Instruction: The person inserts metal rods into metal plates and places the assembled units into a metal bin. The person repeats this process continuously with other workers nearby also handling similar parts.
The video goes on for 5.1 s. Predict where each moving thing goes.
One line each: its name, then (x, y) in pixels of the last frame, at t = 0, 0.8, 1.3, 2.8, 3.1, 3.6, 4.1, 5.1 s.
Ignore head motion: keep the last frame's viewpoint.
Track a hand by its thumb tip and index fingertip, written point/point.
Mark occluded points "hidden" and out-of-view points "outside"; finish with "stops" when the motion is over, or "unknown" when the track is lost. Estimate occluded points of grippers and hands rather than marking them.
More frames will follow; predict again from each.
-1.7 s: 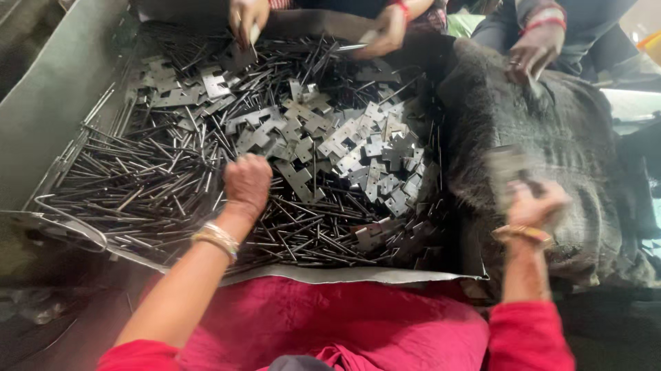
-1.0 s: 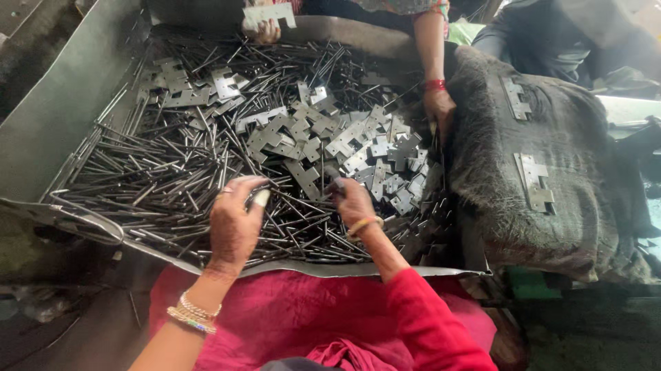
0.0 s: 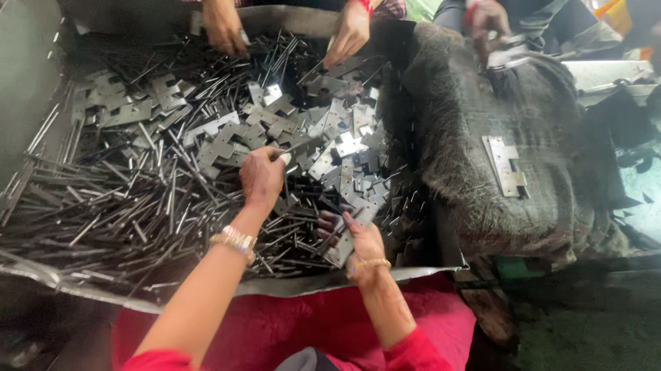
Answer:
notched metal hinge plates with rod: (349, 235) (320, 234) (393, 199) hidden hidden hidden hidden hidden
notched metal hinge plates with rod: hidden hidden hidden (427, 229) (428, 238) (404, 255) (385, 254) (354, 261)
left hand: (284, 159)/(282, 157) (297, 240)/(300, 233) (274, 184)/(274, 175) (335, 177)/(330, 163) (335, 188)/(328, 187) (285, 224)/(283, 223) (314, 208)/(317, 204) (331, 254)/(326, 220)
right hand: (348, 209)/(340, 208) (325, 227)/(339, 201) (401, 211)/(406, 201) (412, 214)/(400, 209) (410, 212)/(395, 206) (402, 216)/(389, 214) (380, 225)/(369, 220) (353, 231)/(361, 213)

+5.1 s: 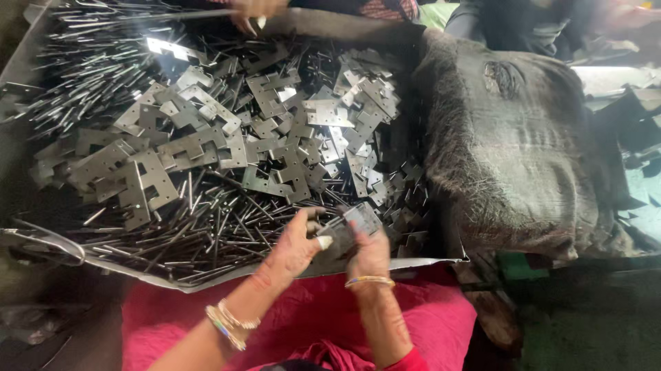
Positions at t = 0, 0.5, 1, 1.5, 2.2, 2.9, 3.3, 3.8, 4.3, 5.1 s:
notched metal hinge plates with rod: (349, 229) (436, 183) (512, 162) (512, 162) (512, 162) (512, 162) (512, 162) hidden hidden hidden
notched metal hinge plates with rod: hidden hidden (256, 215) (253, 239) (254, 253) (337, 224) (308, 247) (511, 160) (505, 159) (505, 159)
notched metal hinge plates with rod: hidden hidden hidden (257, 184) (257, 184) (257, 184) (257, 184) (286, 187) (308, 212) (429, 206)
left hand: (332, 240)/(329, 208) (330, 176)/(339, 166) (238, 223)/(247, 215) (232, 244)/(243, 233) (248, 251)/(251, 243) (338, 201)/(331, 184) (290, 253)/(295, 241) (278, 180)/(278, 175) (289, 219)/(280, 200) (358, 165)/(365, 158)
right hand: (354, 219)/(363, 205) (427, 207)/(432, 200) (412, 152)/(419, 159) (310, 172)/(304, 157) (371, 161)/(370, 162) (358, 201)/(339, 198) (320, 247)/(326, 225) (496, 162)/(529, 163) (322, 190)/(311, 187) (437, 196)/(429, 191)

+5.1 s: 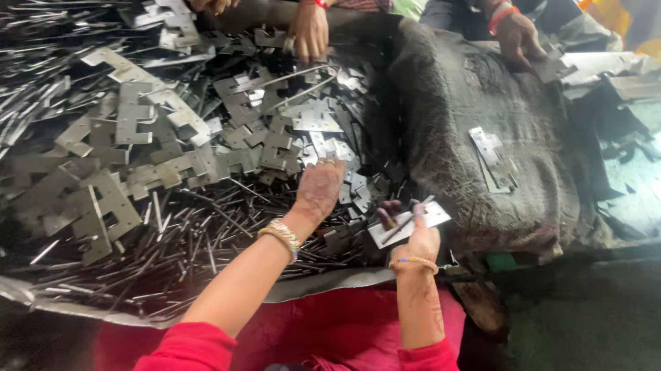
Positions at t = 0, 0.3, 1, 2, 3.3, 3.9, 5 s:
notched metal hinge plates with rod: (410, 224) (382, 251) (313, 262) (338, 242) (516, 171) (516, 171) hidden
notched metal hinge plates with rod: hidden hidden hidden hidden (282, 205) (379, 236) (267, 279)
left hand: (334, 178)/(341, 169) (328, 178)/(331, 178) (259, 232)/(256, 226) (201, 193)/(194, 168) (182, 281)/(192, 257) (317, 163)/(311, 161) (252, 271)/(256, 263)
right hand: (418, 206)/(409, 201) (389, 231)/(380, 222) (322, 232)/(308, 231) (351, 237)/(357, 231) (299, 199)/(297, 198) (382, 216)/(370, 211) (287, 252)/(302, 218)

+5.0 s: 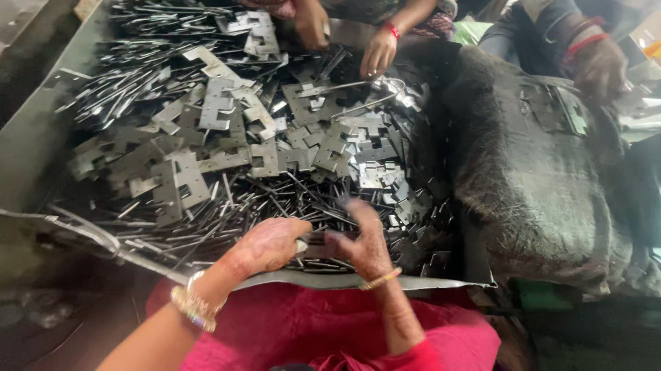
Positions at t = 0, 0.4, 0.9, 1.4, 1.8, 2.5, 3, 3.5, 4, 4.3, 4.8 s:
notched metal hinge plates with rod: (320, 245) (463, 171) (529, 169) (529, 169) (529, 169) (529, 169) (529, 169) (529, 169) hidden hidden hidden
notched metal hinge plates with rod: hidden hidden hidden hidden hidden (281, 187) (355, 226) (360, 217) (562, 215) (550, 184) (563, 194)
left hand: (297, 242)/(301, 236) (311, 151)/(312, 146) (320, 242)/(324, 231) (302, 176)/(308, 169) (359, 147)/(357, 141) (263, 191)/(265, 180) (336, 229)/(332, 217) (350, 205)/(351, 198) (313, 182)/(323, 161) (306, 157)/(308, 137) (283, 215)/(282, 186)
right hand: (332, 229)/(350, 200) (466, 185)/(476, 176) (358, 203)/(345, 197) (395, 168)/(388, 165) (375, 205)/(374, 203) (356, 196)/(357, 187) (362, 204)/(351, 205) (374, 236)/(380, 221) (552, 218)/(568, 211) (524, 181)/(550, 174) (347, 189)/(341, 181)

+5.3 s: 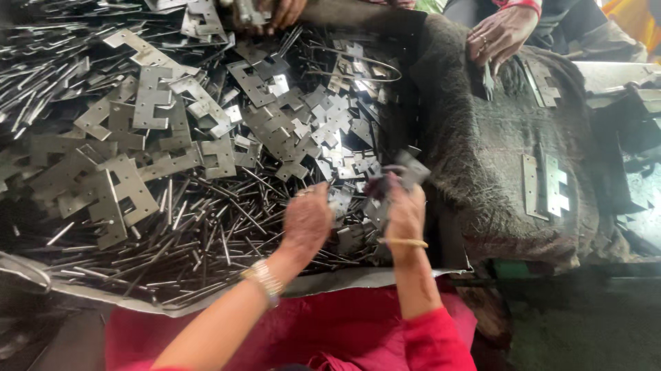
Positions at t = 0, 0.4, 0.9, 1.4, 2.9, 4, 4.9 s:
notched metal hinge plates with rod: (401, 177) (377, 235) (380, 242) (320, 230) (515, 178) hidden hidden
notched metal hinge plates with rod: hidden hidden hidden hidden (317, 175) (324, 233) (324, 219)
left hand: (328, 203)/(321, 190) (300, 190)/(294, 185) (312, 180)/(300, 176) (300, 228)/(288, 209) (230, 210)/(234, 194) (269, 191)/(273, 185) (232, 191)/(235, 188)
right hand: (390, 173)/(384, 172) (384, 217)/(379, 210) (389, 227)/(382, 220) (320, 222)/(315, 216) (314, 188)/(318, 190) (332, 210)/(318, 208) (342, 224)/(347, 220)

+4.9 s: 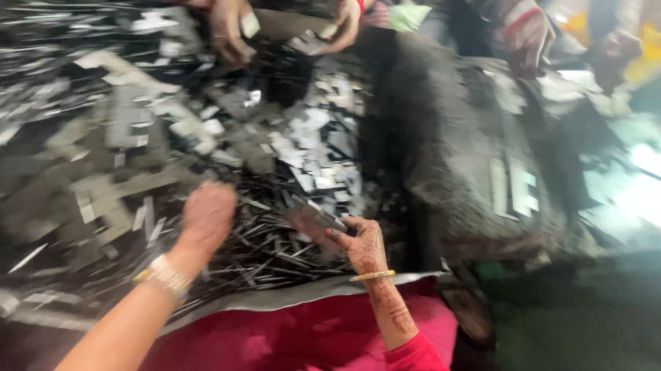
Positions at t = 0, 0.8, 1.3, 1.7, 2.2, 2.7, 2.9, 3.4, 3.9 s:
notched metal hinge plates with rod: (315, 225) (490, 173) (490, 173) (490, 173) (490, 173) hidden hidden hidden hidden
notched metal hinge plates with rod: hidden hidden (357, 168) (369, 228) (293, 246) (340, 226) (374, 221) (494, 173) hidden
left hand: (223, 200)/(227, 197) (242, 232)/(243, 217) (305, 203)/(302, 196) (295, 194)/(289, 187) (281, 249)/(272, 238) (262, 171)/(254, 155) (218, 168)/(206, 157) (237, 226)/(248, 202) (211, 243)/(213, 221)
right hand: (333, 229)/(337, 225) (295, 229)/(285, 215) (362, 169)/(367, 176) (374, 204)/(368, 200) (301, 220)/(294, 217) (346, 237)/(352, 231) (383, 233)/(387, 227) (428, 182)/(428, 188) (274, 195)/(272, 191)

